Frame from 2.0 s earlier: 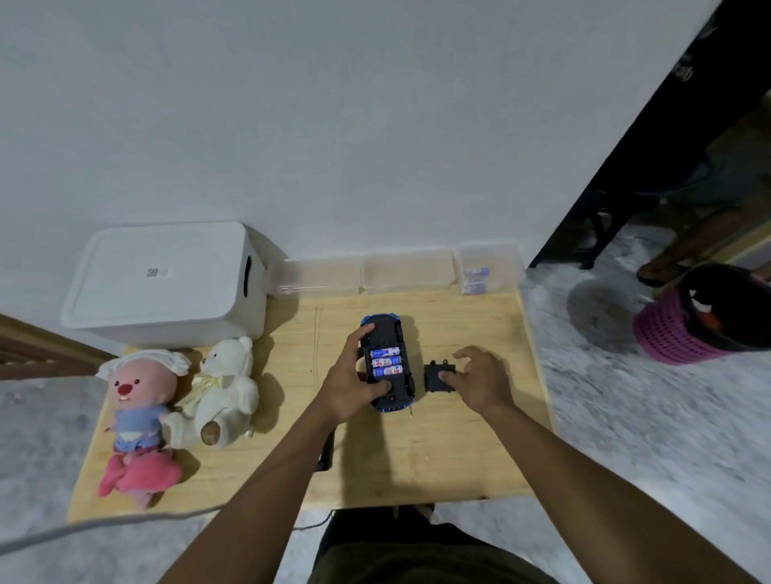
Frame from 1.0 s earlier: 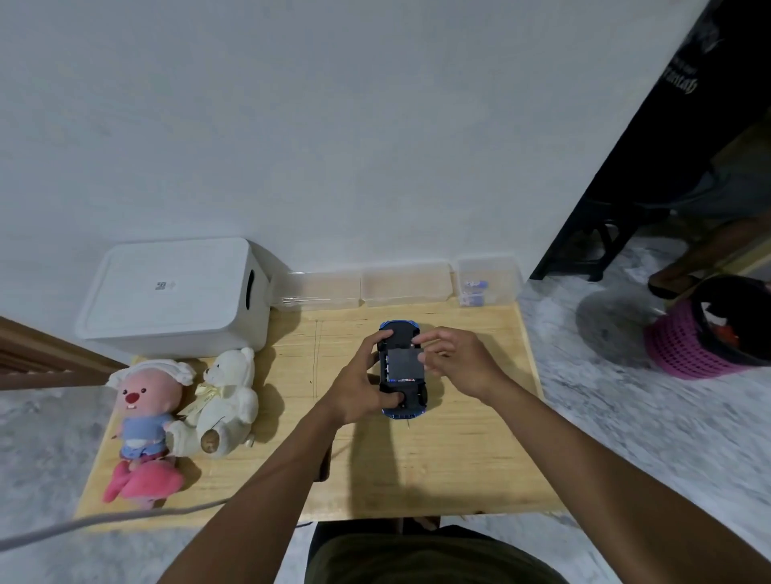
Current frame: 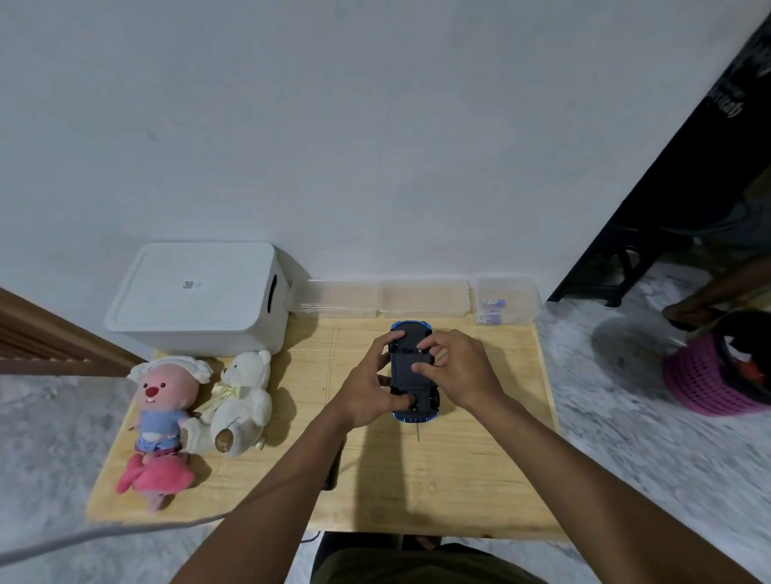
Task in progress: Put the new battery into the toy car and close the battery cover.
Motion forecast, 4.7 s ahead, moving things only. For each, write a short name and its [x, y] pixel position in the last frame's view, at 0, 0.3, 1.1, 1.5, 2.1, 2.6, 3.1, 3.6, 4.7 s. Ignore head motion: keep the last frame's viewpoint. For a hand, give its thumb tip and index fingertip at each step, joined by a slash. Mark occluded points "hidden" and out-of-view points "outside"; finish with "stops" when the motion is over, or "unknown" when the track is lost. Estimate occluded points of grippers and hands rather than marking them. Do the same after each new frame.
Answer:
blue toy car: [413, 371] [414, 371] [407, 377] [401, 381] [406, 372] [381, 371] [390, 370] [400, 366] [401, 375]
black battery cover: [412, 370] [412, 369] [405, 374] [400, 380] [405, 369] [380, 369] [390, 367] [400, 364] [400, 372]
small black screwdriver: hidden hidden hidden hidden hidden [415, 414] [427, 339] [418, 334] [407, 345]
left hand: [412, 401]/[406, 335] [410, 399]/[406, 335] [402, 406]/[402, 351] [396, 410]/[397, 357] [402, 398]/[402, 350] [378, 398]/[374, 350] [389, 396]/[386, 345] [397, 394]/[396, 341] [398, 400]/[394, 346]
right hand: [414, 367]/[420, 348] [412, 368]/[418, 349] [405, 374]/[422, 357] [400, 379]/[414, 362] [408, 369]/[412, 353] [418, 405]/[428, 402] [432, 334]/[428, 326] [428, 326]/[425, 320] [421, 335]/[417, 329]

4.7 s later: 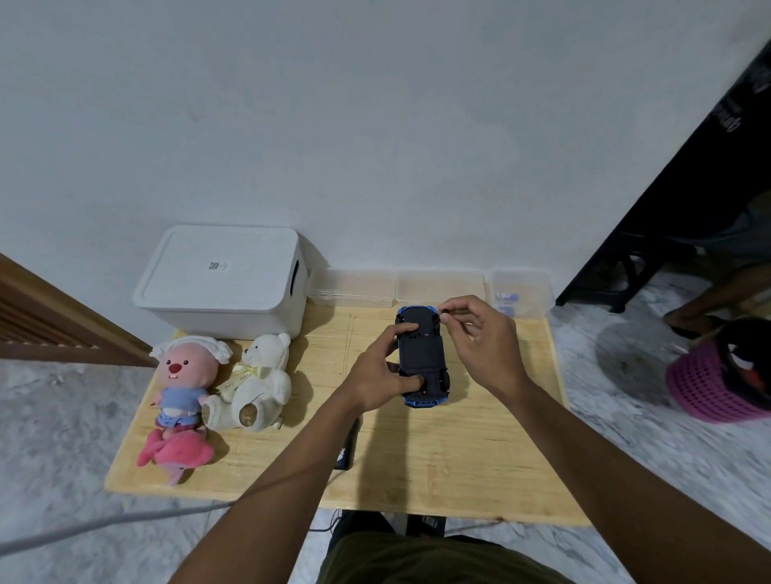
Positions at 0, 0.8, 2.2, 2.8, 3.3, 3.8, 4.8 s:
small black screwdriver: [437, 320] [435, 320] [435, 309] [446, 305] [453, 390] stops
right hand: [445, 316]/[441, 310] [442, 317]/[439, 310] [443, 309]/[440, 303] [454, 300]/[450, 293] [459, 384]/[448, 380] [429, 331]/[428, 326] [431, 330]/[429, 332]

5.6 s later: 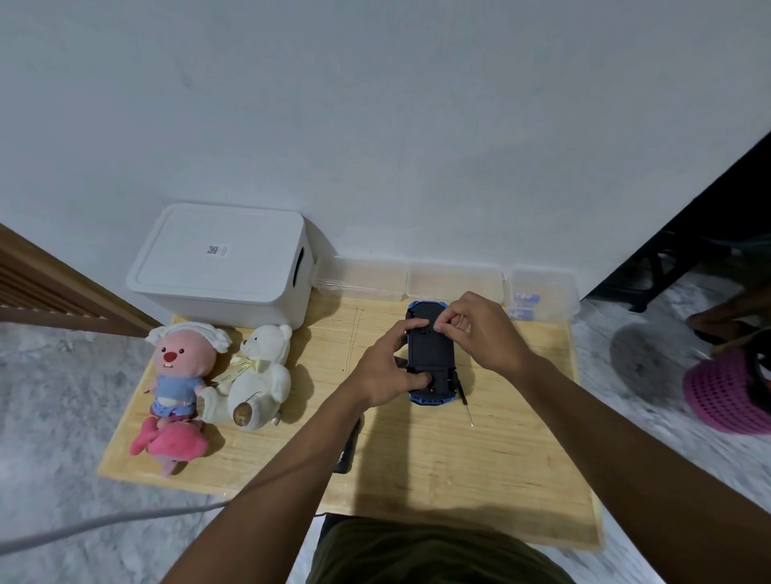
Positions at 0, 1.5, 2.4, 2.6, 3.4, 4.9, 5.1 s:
small black screwdriver: [465, 402] [465, 402] [464, 396] [465, 368] [450, 308] [447, 304] [446, 304]
right hand: [437, 327]/[437, 329] [445, 334]/[438, 326] [460, 395]/[466, 392] [464, 368]/[466, 370] [451, 314]/[448, 306] stops

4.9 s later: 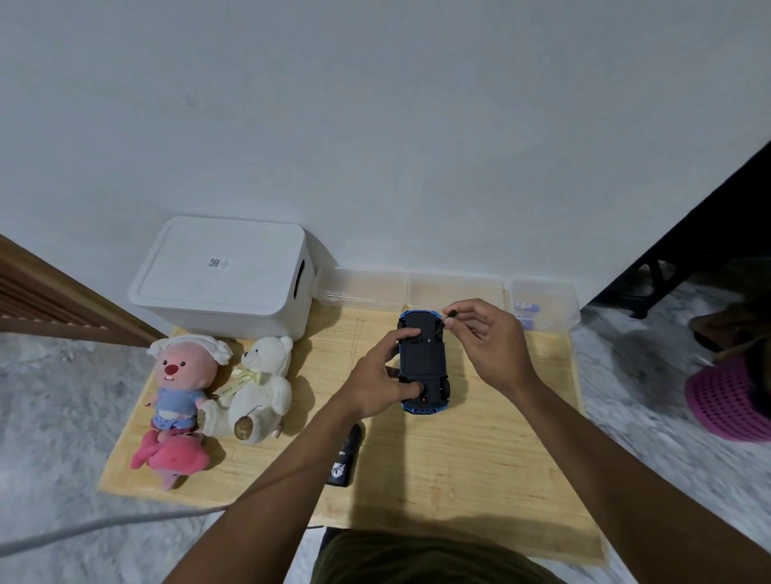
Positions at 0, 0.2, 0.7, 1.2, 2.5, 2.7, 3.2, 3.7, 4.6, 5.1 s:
blue toy car: [423, 361] [423, 361] [424, 360] [425, 361] [418, 375] [410, 385] [399, 395] [387, 398] stops
black battery cover: [423, 359] [423, 359] [424, 358] [424, 359] [417, 371] [409, 381] [400, 391] [388, 393] stops
small black screwdriver: [447, 318] [446, 318] [446, 317] [456, 323] [457, 337] [443, 349] [441, 375] [423, 379] [412, 388] [419, 390]
left hand: [421, 389]/[419, 334] [420, 388]/[420, 332] [420, 388]/[420, 333] [421, 388]/[421, 332] [411, 405]/[415, 342] [403, 413]/[410, 347] [391, 426]/[401, 354] [379, 428]/[391, 353] stops
right hand: [449, 322]/[446, 315] [447, 322]/[445, 315] [446, 322]/[443, 315] [441, 318]/[431, 305] [438, 328]/[430, 318] [431, 332]/[420, 319] [427, 342]/[422, 339] [417, 337]/[407, 332] [410, 345]/[393, 329] [416, 344]/[405, 331]

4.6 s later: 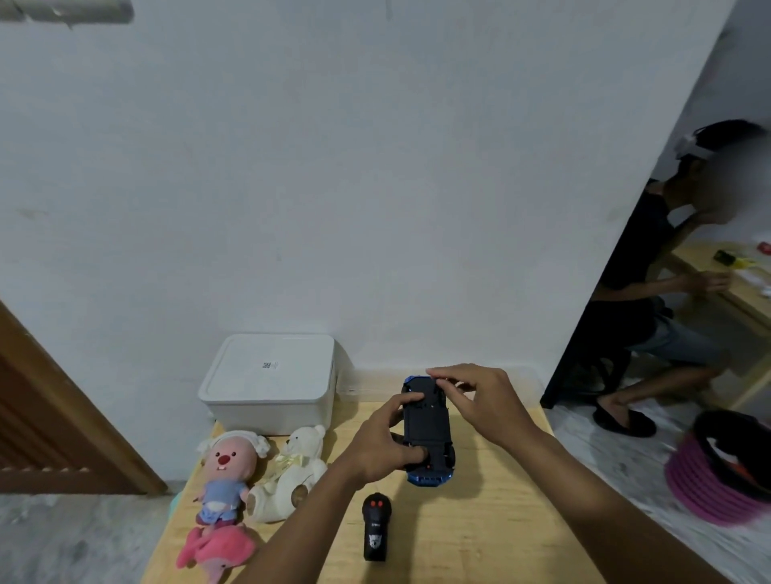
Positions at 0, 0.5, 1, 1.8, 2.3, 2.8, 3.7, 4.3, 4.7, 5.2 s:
blue toy car: [428, 430] [429, 432] [430, 429] [427, 422] [424, 425] [428, 433] [436, 443] [440, 454] [438, 450] [437, 443]
black battery cover: [426, 425] [428, 427] [430, 424] [426, 417] [422, 420] [427, 428] [435, 438] [439, 448] [437, 444] [436, 438]
small black screwdriver: [455, 383] [458, 385] [459, 383] [456, 375] [450, 382] [456, 389] [461, 394] [467, 409] [466, 403] [457, 403]
left hand: [424, 454]/[424, 397] [426, 455]/[425, 399] [429, 451]/[429, 396] [425, 445]/[424, 390] [421, 449]/[422, 395] [425, 456]/[425, 401] [432, 467]/[434, 409] [435, 478]/[437, 419] [435, 475]/[435, 416] [434, 467]/[434, 409]
right hand: [440, 384]/[429, 374] [444, 384]/[436, 376] [445, 380]/[435, 372] [438, 377]/[432, 365] [438, 380]/[429, 366] [444, 386]/[434, 376] [447, 391]/[437, 383] [454, 408]/[444, 395] [451, 405]/[444, 388] [440, 402]/[442, 396]

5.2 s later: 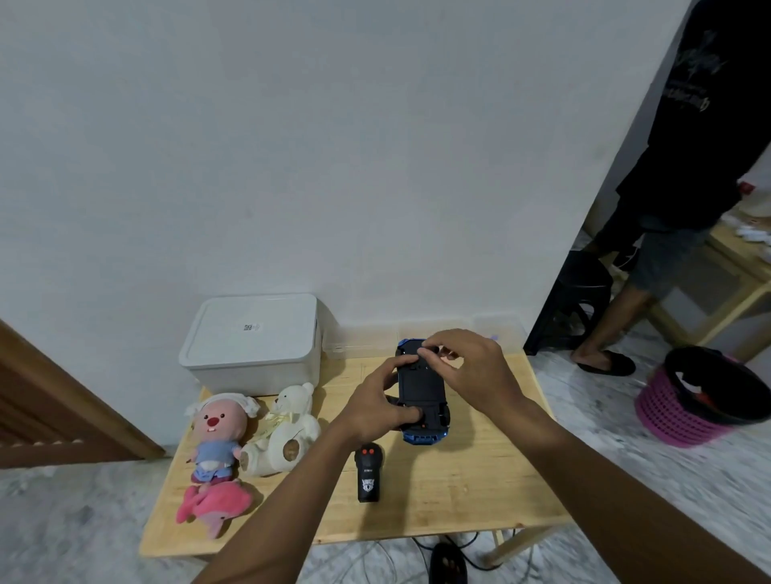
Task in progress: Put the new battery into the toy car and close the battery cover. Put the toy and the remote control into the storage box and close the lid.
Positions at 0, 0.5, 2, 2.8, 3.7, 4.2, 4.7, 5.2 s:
blue toy car: [423, 391] [419, 384] [428, 366] [429, 369] [427, 406] stops
small black screwdriver: [441, 352] [442, 328] hidden hidden hidden hidden hidden hidden
left hand: [420, 413]/[419, 359] [416, 407]/[415, 356] [422, 358]/[410, 329] [415, 350]/[412, 332] [417, 388]/[414, 375] [355, 352]/[354, 335] [342, 357]/[351, 336] [353, 347]/[347, 323]
right hand: [424, 352]/[426, 345] [433, 320]/[431, 310] [425, 344]/[420, 334] [430, 355]/[427, 330] [435, 398]/[434, 372] [402, 354]/[399, 343] [381, 351]/[378, 340] [379, 337]/[381, 329]

